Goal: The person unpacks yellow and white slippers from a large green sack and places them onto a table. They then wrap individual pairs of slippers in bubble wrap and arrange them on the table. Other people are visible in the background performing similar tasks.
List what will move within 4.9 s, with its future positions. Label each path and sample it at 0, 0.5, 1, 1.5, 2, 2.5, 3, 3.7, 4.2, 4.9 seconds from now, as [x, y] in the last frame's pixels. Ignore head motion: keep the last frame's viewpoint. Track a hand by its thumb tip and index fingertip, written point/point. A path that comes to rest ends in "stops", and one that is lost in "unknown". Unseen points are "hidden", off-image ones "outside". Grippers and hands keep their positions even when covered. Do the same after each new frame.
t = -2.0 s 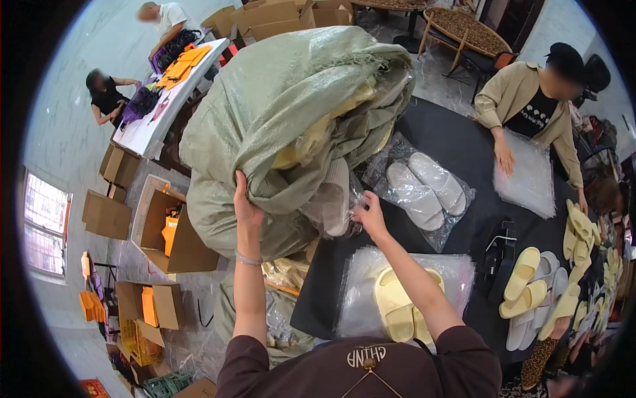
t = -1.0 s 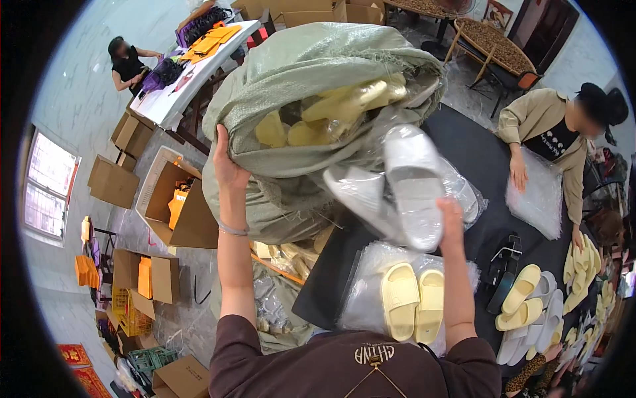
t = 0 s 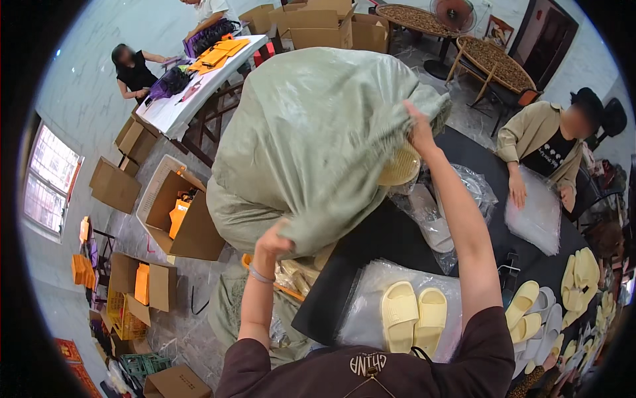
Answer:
large green woven sack: [313, 144] [321, 145] [337, 138] [341, 122] [349, 122] [345, 138] [336, 137] [327, 130] [329, 130] [337, 131]
bagged pair of white slippers: hidden hidden hidden hidden hidden hidden [424, 155] [437, 142] [422, 174] [428, 185]
left hand: [297, 237]/[309, 219] [361, 172]/[335, 141] [283, 77]/[306, 77] [259, 123]/[277, 121] [234, 87]/[247, 86] [257, 156]/[266, 149] [300, 67]/[311, 70] [409, 144]/[425, 138] [416, 187]/[434, 178] [384, 114]/[382, 112]
right hand: [403, 111]/[396, 105] [381, 137]/[362, 135] [419, 174]/[415, 163] [477, 92]/[471, 77] [465, 170]/[471, 149] [467, 149]/[471, 152] [451, 155]/[462, 148] [449, 144]/[444, 139] [472, 149]/[471, 148] [425, 150]/[425, 142]

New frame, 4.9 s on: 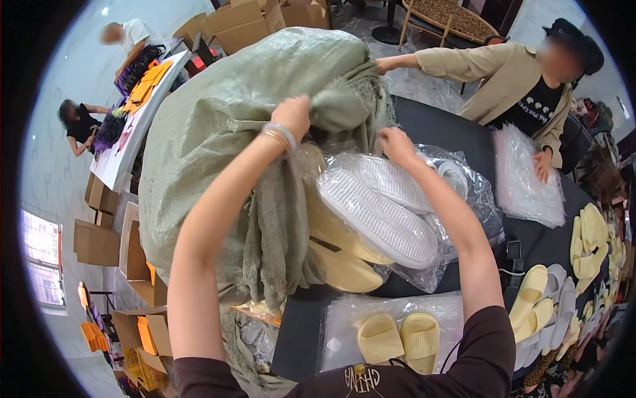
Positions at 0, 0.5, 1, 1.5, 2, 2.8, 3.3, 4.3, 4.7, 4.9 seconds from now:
large green woven sack: [253, 149] [229, 150] [223, 162] [247, 171] [239, 175] [238, 177] [238, 178] [191, 229] [170, 228] [165, 228]
bagged pair of yellow slippers: [296, 134] [296, 134] [296, 134] [296, 134] [299, 102] [354, 175] [434, 188] [455, 195] stops
bagged pair of yellow slippers: hidden hidden hidden hidden hidden hidden hidden [229, 262] [233, 241] [236, 227]
left hand: [304, 111]/[302, 108] [123, 114]/[149, 92] [163, 104]/[152, 91] [200, 110]/[197, 103] [203, 111]/[199, 107] [205, 112]/[201, 108] [198, 105]/[186, 88] [188, 283]/[178, 263] [175, 292]/[178, 289] [110, 271]/[114, 257]
right hand: [378, 141]/[377, 129] [357, 81]/[366, 62] [352, 50]/[338, 51] [347, 85]/[348, 74] [309, 113]/[325, 72] [424, 208]/[401, 167] [469, 223]/[461, 189] [338, 244]/[327, 228] [219, 250]/[218, 215] [249, 234]/[249, 208]

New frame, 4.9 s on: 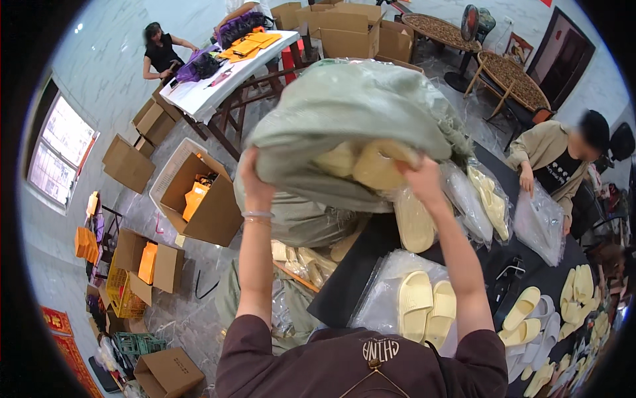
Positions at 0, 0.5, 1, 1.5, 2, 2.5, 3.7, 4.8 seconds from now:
large green woven sack: [338, 139] [347, 143] [330, 137] [358, 124] [328, 130] [346, 134] [329, 125] [316, 130]
bagged pair of yellow slippers: [373, 164] [478, 206] [468, 199] [472, 245] stops
bagged pair of yellow slippers: hidden hidden hidden hidden hidden [411, 99] [377, 93] [443, 192]
bagged pair of black slippers: hidden hidden hidden hidden hidden [435, 118] [372, 121] [467, 145]
left hand: [249, 150]/[258, 142] [272, 131]/[255, 134] [354, 89]/[355, 88] [351, 77]/[368, 83] [347, 87]/[338, 55] [384, 65]/[390, 55] [355, 38]/[340, 35] [289, 84]/[280, 80]
right hand: [398, 163]/[400, 151] [500, 239]/[497, 234] [492, 227]/[510, 234] [422, 102]/[447, 84] [442, 85]/[442, 73] [473, 85]/[466, 82] [409, 127]/[411, 123] [481, 210]/[483, 208]

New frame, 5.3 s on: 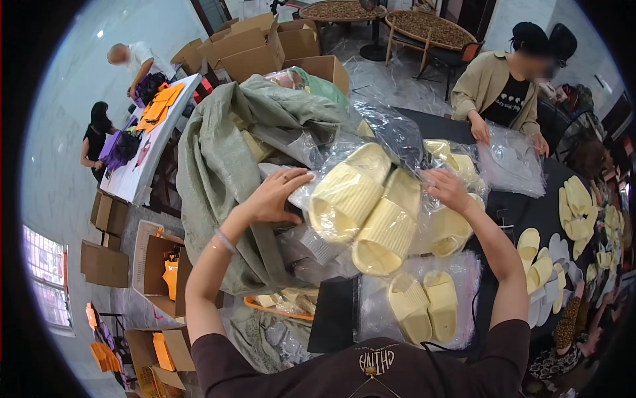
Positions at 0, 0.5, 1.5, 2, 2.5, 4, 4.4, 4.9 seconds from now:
bagged pair of yellow slippers: [452, 227] [452, 227] [448, 192] [451, 205] [458, 216] stops
bagged pair of yellow slippers: [368, 207] [375, 200] [374, 190] [387, 192] [388, 248] stops
bagged pair of white slippers: [293, 184] [308, 164] [310, 188] stops
bagged pair of black slippers: [393, 134] [403, 132] [395, 149] [395, 149] [395, 149] [395, 149] [395, 149] hidden
bagged pair of white slippers: [273, 192] [273, 192] [273, 192] [273, 192] [273, 192] [267, 191] [243, 133] [386, 176]
left hand: [297, 210]/[307, 177] [311, 191]/[324, 176] [367, 229]/[340, 221] [372, 230]/[346, 219] [286, 250]/[259, 245] [258, 191]/[247, 196] [173, 137]/[163, 141] [341, 174]/[321, 178]
right hand: [430, 190]/[434, 189] [440, 191]/[436, 187] [433, 203]/[459, 205] [440, 219]/[461, 216] [362, 286]/[353, 274] [378, 288]/[370, 279] [404, 283]/[401, 271] [433, 296]/[432, 286]

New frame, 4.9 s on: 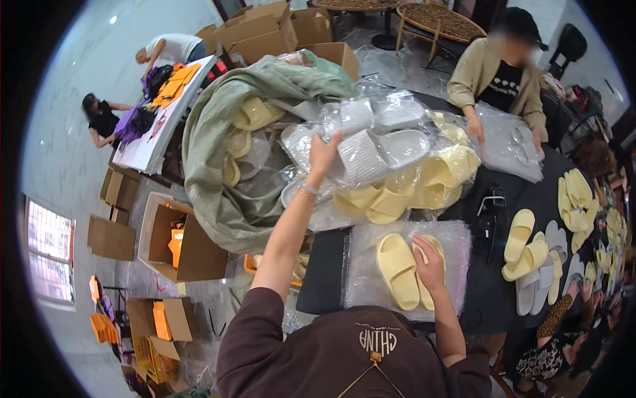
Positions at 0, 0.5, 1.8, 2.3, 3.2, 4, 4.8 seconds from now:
bagged pair of white slippers: [376, 137] [351, 138] stops
bagged pair of yellow slippers: [235, 157] [236, 141] [351, 45] [415, 129] stops
bagged pair of yellow slippers: [258, 114] [258, 114] [258, 114] [258, 114] [267, 119] [272, 116] [253, 172]
left hand: [334, 132]/[319, 138] [246, 156]/[224, 145] [284, 87]/[289, 70] [395, 156]/[408, 153] [244, 123]/[245, 123] [243, 119]/[248, 119] [240, 206]/[242, 201]
right hand: [417, 251]/[415, 240] [431, 256]/[430, 246] [423, 259]/[420, 250] [430, 264]/[428, 256] [424, 252]/[420, 245] [422, 257]/[418, 251] [411, 257]/[408, 251]

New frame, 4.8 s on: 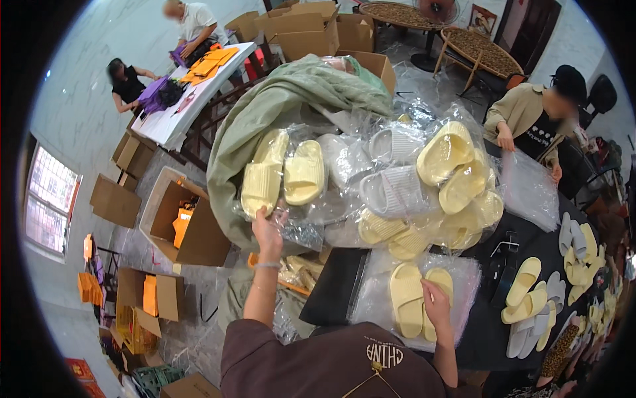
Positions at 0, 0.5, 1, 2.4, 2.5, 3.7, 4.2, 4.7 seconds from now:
bagged pair of yellow slippers: [283, 174] [291, 226] [294, 239] [427, 169] [429, 164] [442, 161] stops
bagged pair of white slippers: [285, 156] [285, 156] [285, 156] [285, 156] [285, 156] [292, 146] [279, 163] [267, 131]
left hand: [264, 207]/[267, 202] [283, 269]/[285, 262] [254, 273]/[264, 261] [429, 178]/[421, 142] [430, 166]/[424, 132] [271, 157]/[276, 164] [265, 179]/[269, 176] [249, 180]/[258, 175]
right hand: [426, 290]/[424, 283] [341, 239]/[334, 235] [321, 249]/[325, 236] [438, 204]/[462, 182] [442, 195]/[465, 175] [460, 264]/[472, 249] [451, 269]/[458, 253] [431, 271]/[437, 255]

